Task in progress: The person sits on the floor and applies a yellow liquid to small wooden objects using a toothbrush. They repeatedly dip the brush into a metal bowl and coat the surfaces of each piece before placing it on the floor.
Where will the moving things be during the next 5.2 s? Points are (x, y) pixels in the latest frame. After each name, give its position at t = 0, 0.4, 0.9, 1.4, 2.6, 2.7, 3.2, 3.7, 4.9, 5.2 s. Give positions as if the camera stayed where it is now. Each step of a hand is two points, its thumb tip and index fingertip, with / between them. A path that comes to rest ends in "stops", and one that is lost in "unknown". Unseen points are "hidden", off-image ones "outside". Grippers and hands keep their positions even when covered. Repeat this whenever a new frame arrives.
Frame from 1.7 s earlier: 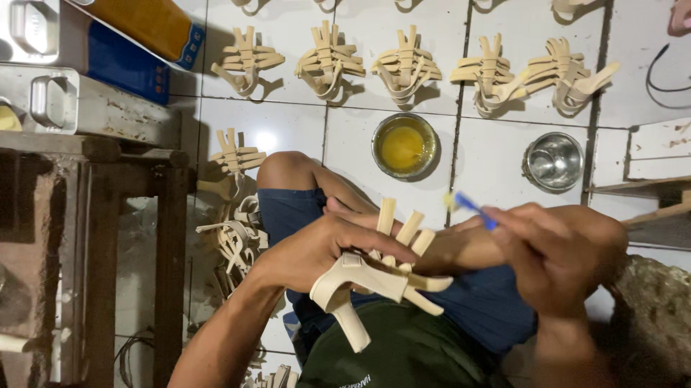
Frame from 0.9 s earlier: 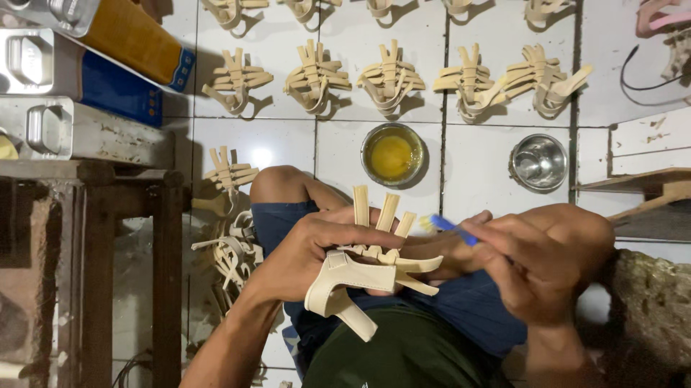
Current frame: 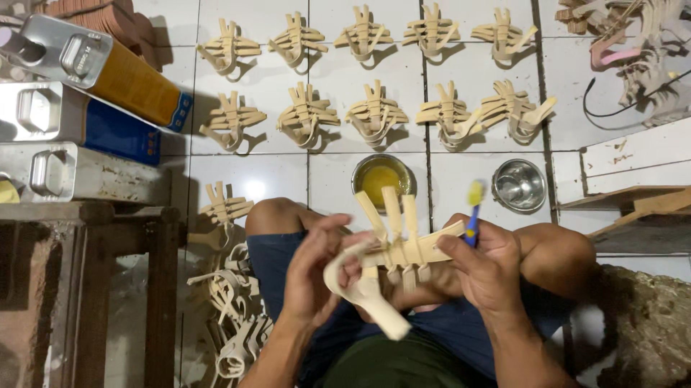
blue toothbrush: (473, 219) (395, 189) (450, 192) (433, 241) (466, 207) (456, 226) (441, 234) (516, 223) (471, 214) (438, 245)
beige strappy sandal upper: (387, 259) (362, 282) (341, 273) (366, 284) (346, 267) (347, 262) (348, 258) (345, 257) (342, 250) (344, 247)
left hand: (331, 249)/(351, 231) (343, 279)/(364, 267) (342, 268)/(343, 243) (373, 281)/(383, 244) (348, 253)/(364, 238) (341, 253)/(361, 234) (339, 242)/(368, 235) (343, 253)/(361, 226) (351, 246)/(361, 230) (353, 240)/(372, 240)
right hand: (442, 241)/(440, 237) (402, 199)/(397, 186) (457, 197)/(456, 193) (447, 244)/(434, 225) (477, 226)/(470, 208) (477, 240)/(464, 222) (449, 249)/(443, 228) (520, 231)/(508, 216) (480, 237)/(473, 217) (449, 258)/(445, 239)

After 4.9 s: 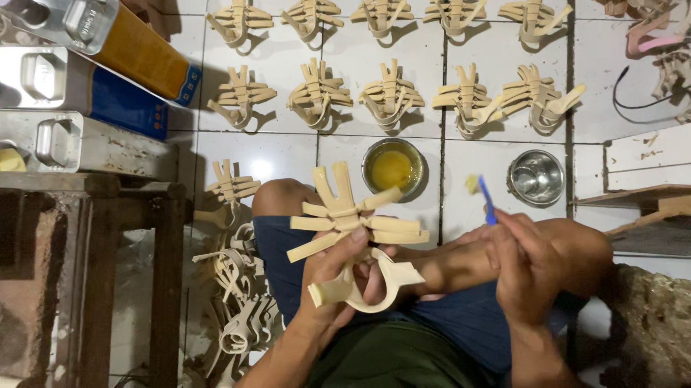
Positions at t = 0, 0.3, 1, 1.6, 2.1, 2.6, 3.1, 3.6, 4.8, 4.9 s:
blue toothbrush: (488, 205) (451, 236) (478, 231) (461, 234) (452, 241) (446, 217) (421, 276) (348, 166) (346, 143) (375, 159)
beige strappy sandal upper: (351, 235) (354, 232) (348, 230) (342, 226) (331, 223) (324, 230) (377, 202) (323, 123) (239, 95) (239, 95)
left hand: (361, 232)/(372, 216) (363, 226)/(383, 227) (356, 224)/(374, 217) (351, 219)/(365, 205) (371, 228)/(369, 222) (365, 228)/(358, 226) (379, 200)/(391, 205) (310, 200)/(295, 176) (319, 201)/(315, 192) (315, 204)/(312, 193)
right hand: (495, 229)/(490, 207) (462, 249)/(459, 229) (495, 250)/(487, 234) (467, 252)/(467, 232) (477, 255)/(465, 238) (466, 237)/(461, 217) (416, 275)/(407, 238) (336, 174)/(332, 167) (327, 151)/(328, 151) (356, 166)/(355, 164)

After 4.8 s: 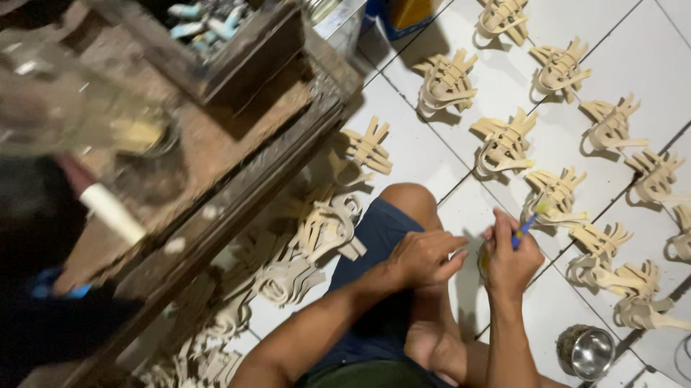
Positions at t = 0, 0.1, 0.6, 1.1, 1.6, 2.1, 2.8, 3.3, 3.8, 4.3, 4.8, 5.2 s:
blue toothbrush: (525, 227) (526, 255) (548, 313) (537, 316) (533, 321) (507, 330) outside (603, 379) outside outside outside outside
beige strappy sandal upper: hidden hidden hidden hidden outside (316, 360) (545, 380) (555, 384) outside (527, 377) (529, 378) outside
left hand: (463, 255)/(465, 243) (462, 256)/(465, 244) (305, 290)/(305, 281) outside/(173, 368) outside (296, 351)/(298, 343) outside/(561, 386) outside outside/(557, 375) (542, 374)/(540, 352) outside/(554, 358) outside/(553, 384)
right hand: (500, 217)/(495, 213) (503, 245)/(498, 238) (526, 299)/(517, 298) (526, 305)/(513, 302) (524, 304)/(517, 297) (483, 322)/(478, 301) (584, 378)/(571, 357) outside/(550, 346) outside/(587, 383) (553, 384)/(561, 375) (548, 381)/(555, 373) outside

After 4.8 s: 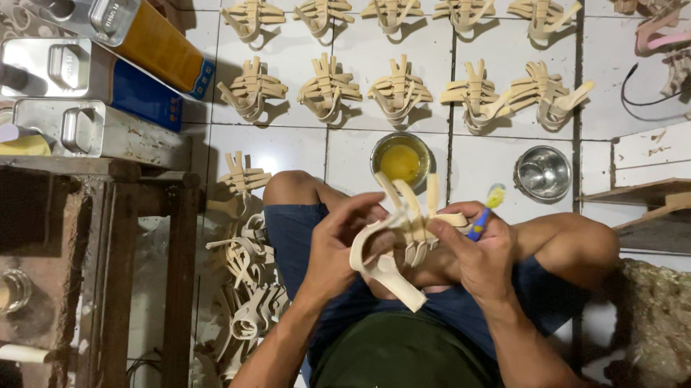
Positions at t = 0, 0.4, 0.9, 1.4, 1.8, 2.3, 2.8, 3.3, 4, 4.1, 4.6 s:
blue toothbrush: (483, 217) (479, 199) (452, 224) (429, 224) (426, 184) (458, 172) (448, 199) (454, 204) (456, 215) (458, 206) (458, 234)
beige strappy sandal upper: (402, 235) (404, 281) (407, 285) (395, 277) (356, 268) (331, 238) (392, 251) (392, 263) (403, 266) (406, 276) (402, 281)
left hand: (390, 237)/(388, 208) (402, 237)/(412, 225) (413, 235)/(412, 240) (384, 221)/(396, 223) (354, 221)/(359, 223) (310, 211)/(318, 199) (395, 202)/(404, 192) (399, 216)/(407, 204) (405, 296)/(422, 265) (403, 300)/(426, 270) (391, 302)/(425, 269)
right hand: (433, 225)/(439, 215) (450, 214)/(430, 210) (420, 254)/(423, 223) (444, 244)/(436, 219) (433, 190)/(429, 178) (471, 172)/(469, 173) (466, 212)/(460, 189) (471, 217)/(467, 197) (436, 240)/(434, 228) (439, 236)/(435, 223) (475, 246)/(463, 221)

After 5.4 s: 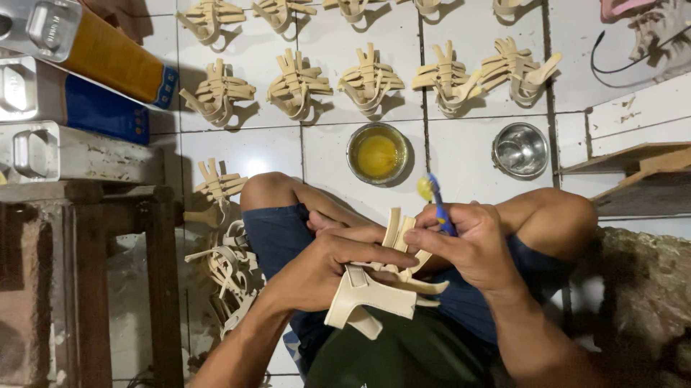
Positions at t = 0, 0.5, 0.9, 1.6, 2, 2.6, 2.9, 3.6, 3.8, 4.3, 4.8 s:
blue toothbrush: (438, 205) (437, 216) (465, 195) (433, 215) (468, 212) (436, 206) (448, 208) (444, 212) (447, 185) (432, 199) (444, 196)
beige strappy sandal upper: (383, 277) (369, 271) (363, 264) (364, 253) (383, 251) (369, 262) (364, 265) (362, 257) (357, 252) (345, 225) (331, 215)
left hand: (386, 298)/(411, 260) (370, 293)/(389, 247) (369, 289)/(387, 244) (376, 278)/(386, 229) (384, 251)/(389, 217) (375, 252)/(380, 222) (378, 256)/(385, 223) (365, 246)/(382, 214) (361, 241)/(377, 218) (343, 213)/(370, 209) (342, 204)/(361, 193)
right hand: (415, 237)/(415, 232) (455, 229)/(441, 209) (474, 210)/(462, 200) (454, 225)/(446, 205) (440, 230)/(438, 220) (441, 219)/(427, 196) (449, 216)/(435, 197) (447, 216)/(436, 196) (453, 198)/(447, 180) (443, 213)/(440, 195) (458, 206)/(449, 196)

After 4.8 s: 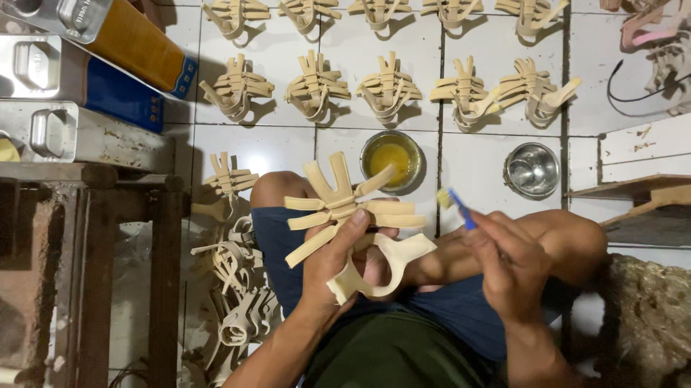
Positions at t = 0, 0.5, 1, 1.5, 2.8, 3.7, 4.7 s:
blue toothbrush: (463, 211) (476, 207) (435, 215) (419, 209) (435, 208) (438, 247) outside
beige strappy sandal upper: (351, 221) (352, 223) (321, 218) (325, 216) (334, 201) (383, 189) outside
left hand: (364, 212)/(382, 202) (367, 213)/(385, 200) (340, 212)/(355, 205) (345, 216)/(362, 216) (384, 202)/(362, 163) (397, 188)/(408, 188) (410, 232)/(415, 214)
right hand: (477, 223)/(468, 212) (479, 225)/(470, 207) (452, 226)/(443, 206) (428, 221)/(425, 200) (445, 220)/(441, 199) (425, 248)/(428, 221) outside

